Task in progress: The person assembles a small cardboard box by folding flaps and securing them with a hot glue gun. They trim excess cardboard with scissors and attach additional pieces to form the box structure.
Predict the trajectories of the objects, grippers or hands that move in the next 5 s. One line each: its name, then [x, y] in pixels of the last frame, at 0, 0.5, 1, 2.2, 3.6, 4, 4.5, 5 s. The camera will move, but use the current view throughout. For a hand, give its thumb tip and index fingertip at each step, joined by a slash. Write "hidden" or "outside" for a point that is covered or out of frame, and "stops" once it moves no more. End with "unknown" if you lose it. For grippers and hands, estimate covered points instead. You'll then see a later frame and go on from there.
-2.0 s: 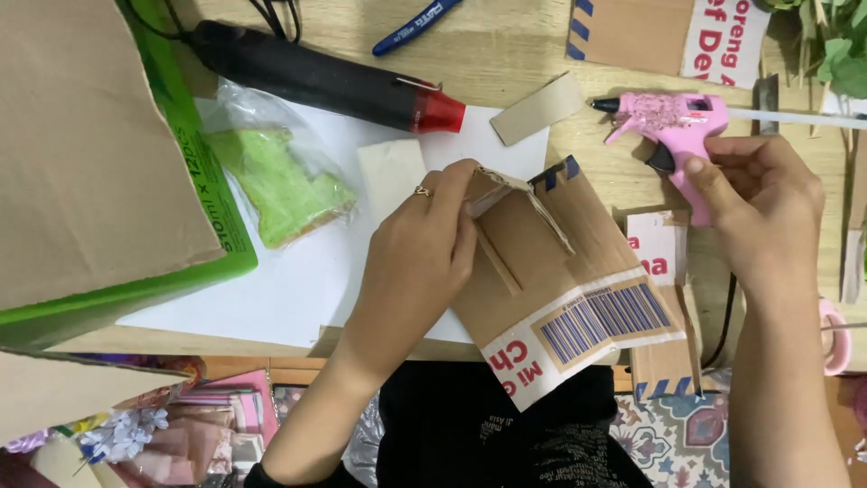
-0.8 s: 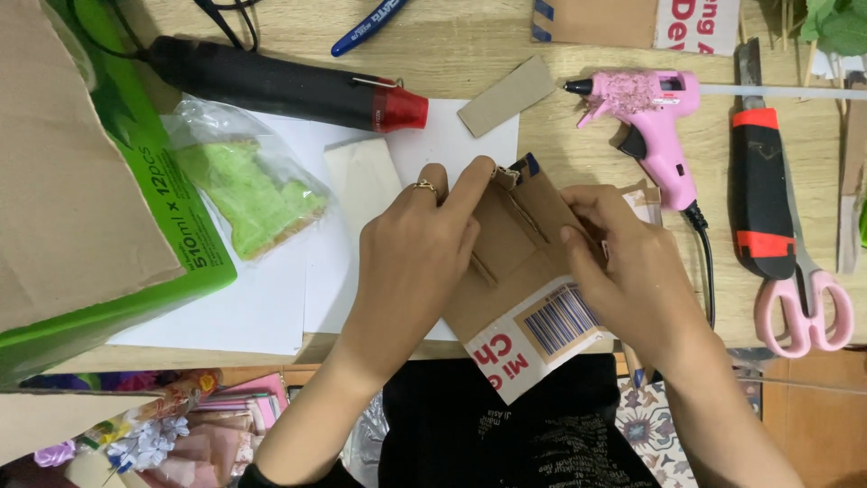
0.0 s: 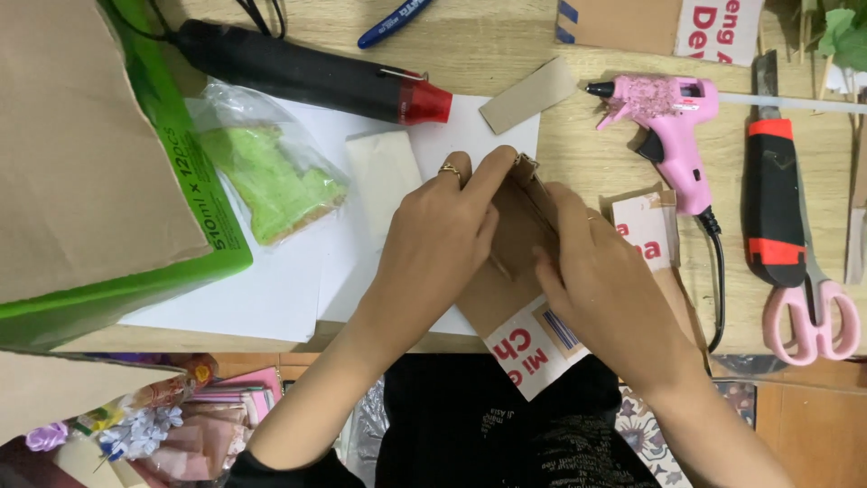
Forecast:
folded cardboard box with barcode: [522, 271] [518, 274] [525, 268] [520, 249] [602, 231] [593, 225] [584, 234] [581, 246]
left hand: [469, 205]/[505, 162] [467, 207]/[496, 172] [472, 201]/[495, 181] [488, 190]/[503, 176] [596, 128]/[601, 93] [594, 123]/[608, 99] [597, 150]/[594, 81] [619, 167]/[637, 125]
right hand: [542, 251]/[542, 189] [539, 249]/[557, 185] [528, 254]/[598, 176] [496, 289]/[531, 221] [630, 241]/[755, 124] [685, 152]/[694, 100] [667, 187]/[682, 138] [665, 219]/[676, 170]

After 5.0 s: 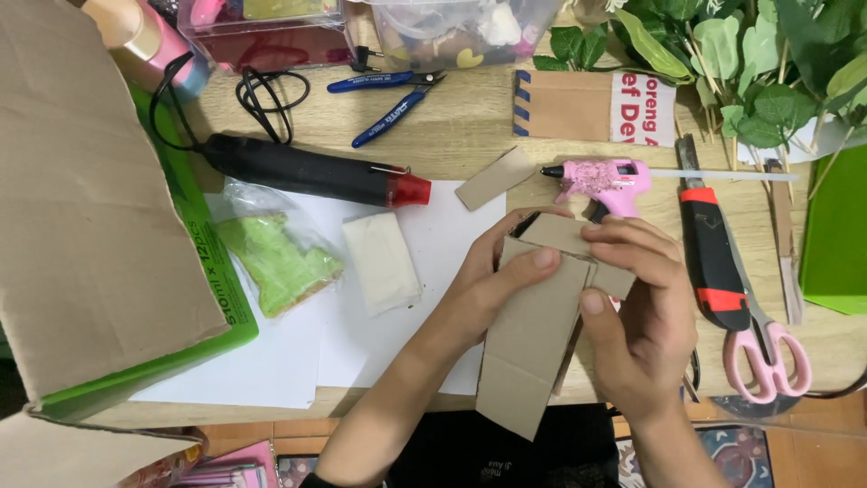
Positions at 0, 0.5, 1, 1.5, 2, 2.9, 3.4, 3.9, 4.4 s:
pink hot glue gun: [610, 183] [615, 186] [700, 198] [662, 255] [672, 262] [720, 272] [668, 260] [677, 251] [675, 245]
folded cardboard box with barcode: [536, 314] [506, 290] [514, 282] [515, 283] [519, 287] [507, 291] stops
left hand: [555, 253]/[571, 216] [488, 197]/[517, 184] [501, 201]/[508, 179] [501, 201]/[507, 179] [510, 212]/[503, 181] [481, 204]/[500, 177] [463, 202]/[511, 200] [475, 222]/[506, 181] [479, 220]/[509, 185]
right hand: [593, 292]/[599, 253] [620, 227]/[637, 204] [665, 264]/[664, 205] [613, 289]/[610, 262] [636, 301]/[619, 291] [672, 314]/[662, 277] [643, 303]/[623, 295] [635, 297]/[614, 278] [632, 299]/[618, 291]

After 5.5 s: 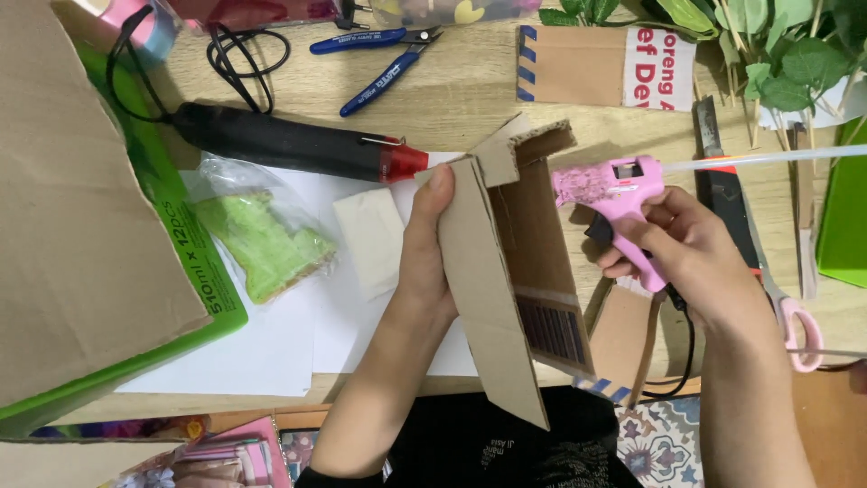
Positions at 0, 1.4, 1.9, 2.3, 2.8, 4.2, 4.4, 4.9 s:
folded cardboard box with barcode: [512, 271] [545, 300] [547, 300] [541, 272] [543, 266] [521, 267] [509, 252] [492, 217]
left hand: [443, 171]/[488, 170] [544, 247]/[570, 196] [552, 237]/[573, 195] [530, 200]/[528, 160] [534, 203]/[525, 161] [472, 159]/[534, 161] [443, 158]/[518, 158] [398, 155]/[459, 125]
right hand: [622, 217]/[619, 214] [618, 240]/[616, 214] [603, 235]/[610, 226] [632, 215]/[634, 202] [574, 215]/[588, 220] [618, 182]/[618, 140] [612, 217]/[598, 181] [580, 295]/[583, 250]

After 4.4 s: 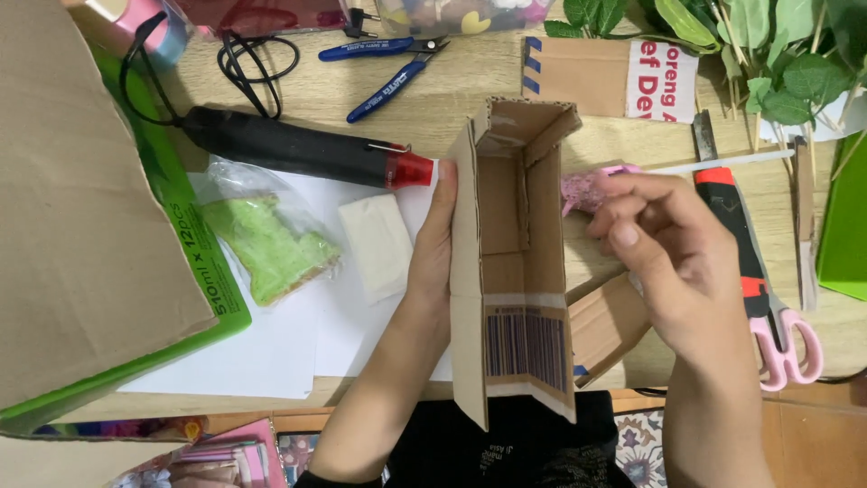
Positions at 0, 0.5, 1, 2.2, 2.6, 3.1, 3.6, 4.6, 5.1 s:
folded cardboard box with barcode: [515, 258] [499, 223] [485, 149] [514, 252] [537, 235] stops
cardboard strip with red lettering and blue stripes: [607, 323] [607, 323] [601, 317] [668, 403] [634, 440] [572, 370] [624, 395] [668, 374] [449, 346]
left hand: [450, 164]/[524, 164] [406, 160]/[465, 132] [426, 167]/[493, 149] [489, 276]/[470, 237] [626, 445]/[608, 314] [568, 387]/[517, 286] [610, 414]/[571, 293] [634, 376]/[650, 336] [452, 319]/[440, 269]
right hand: [617, 224]/[603, 189] [584, 302]/[587, 257] [645, 325]/[596, 289] [617, 366]/[668, 282] [596, 422]/[655, 291] [653, 373]/[655, 272] [647, 360]/[651, 288] [742, 312]/[721, 319] [784, 351]/[808, 319]

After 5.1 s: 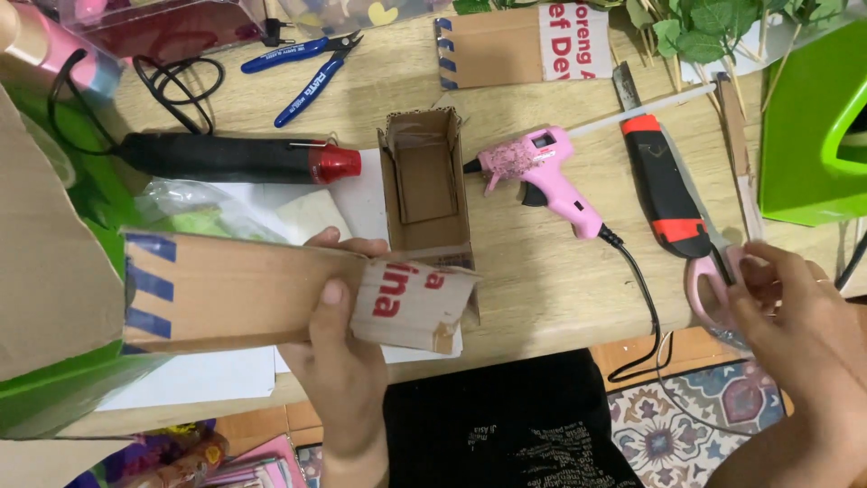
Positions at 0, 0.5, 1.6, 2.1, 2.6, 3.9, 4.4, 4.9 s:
folded cardboard box with barcode: [428, 203] [428, 203] [428, 203] [402, 241] [403, 379] stops
cardboard strip with red lettering and blue stripes: [291, 296] [359, 221] [371, 191] [331, 217] [409, 251] [471, 249] [472, 249] [451, 238]
pink-handled scissors: [721, 264] [767, 286] [429, 120] [443, 171] [545, 259] [644, 344] [643, 341] [658, 331]
left hand: [335, 282]/[332, 240] [404, 235]/[404, 229] [389, 193]/[384, 156] [356, 228]/[358, 184] [433, 266]/[448, 240] [457, 278]/[447, 282] [458, 278]/[449, 282] [447, 267]/[466, 235]
right hand: [728, 285]/[751, 250] [746, 324]/[764, 289] [443, 134]/[453, 100] [448, 203]/[459, 161] [538, 290]/[548, 235] [702, 388]/[661, 337] [693, 372]/[653, 325] [704, 401]/[666, 319]

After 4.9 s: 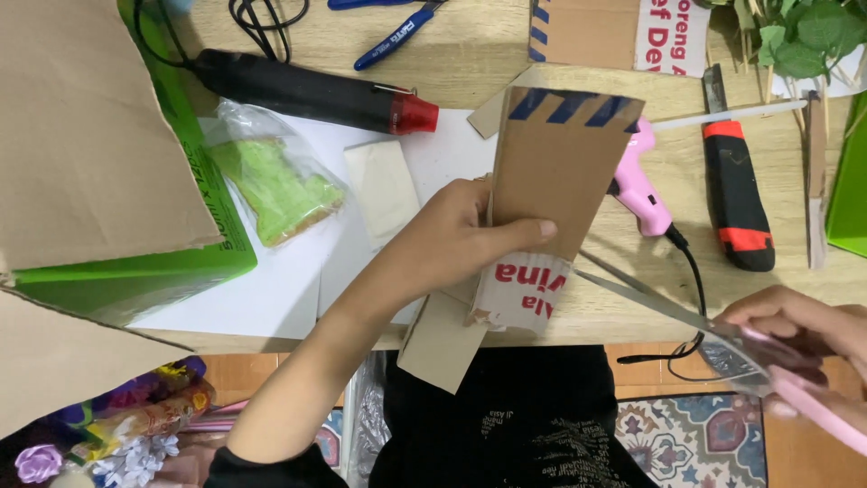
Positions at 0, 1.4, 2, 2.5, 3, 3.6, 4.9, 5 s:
cardboard strip with red lettering and blue stripes: [549, 203] [550, 183] [535, 172] [520, 166] [519, 185] [527, 176] [571, 196] [550, 172]
pink-handled scissors: [718, 336] [667, 347] [672, 343] [791, 252] [773, 232] [793, 233] stops
left hand: [551, 229]/[556, 206] [543, 205]/[545, 208] [535, 200]/[520, 242] [522, 180]/[540, 182] [521, 197]/[533, 201] [529, 199]/[513, 244] [553, 254]/[554, 172] [551, 248]/[553, 173]
right hand: [746, 413]/[718, 328] [723, 415]/[693, 333] [721, 408]/[698, 332] [800, 319]/[820, 262] [742, 279]/[750, 243] [578, 273]/[597, 237] [610, 272]/[618, 206] [643, 256]/[640, 197]

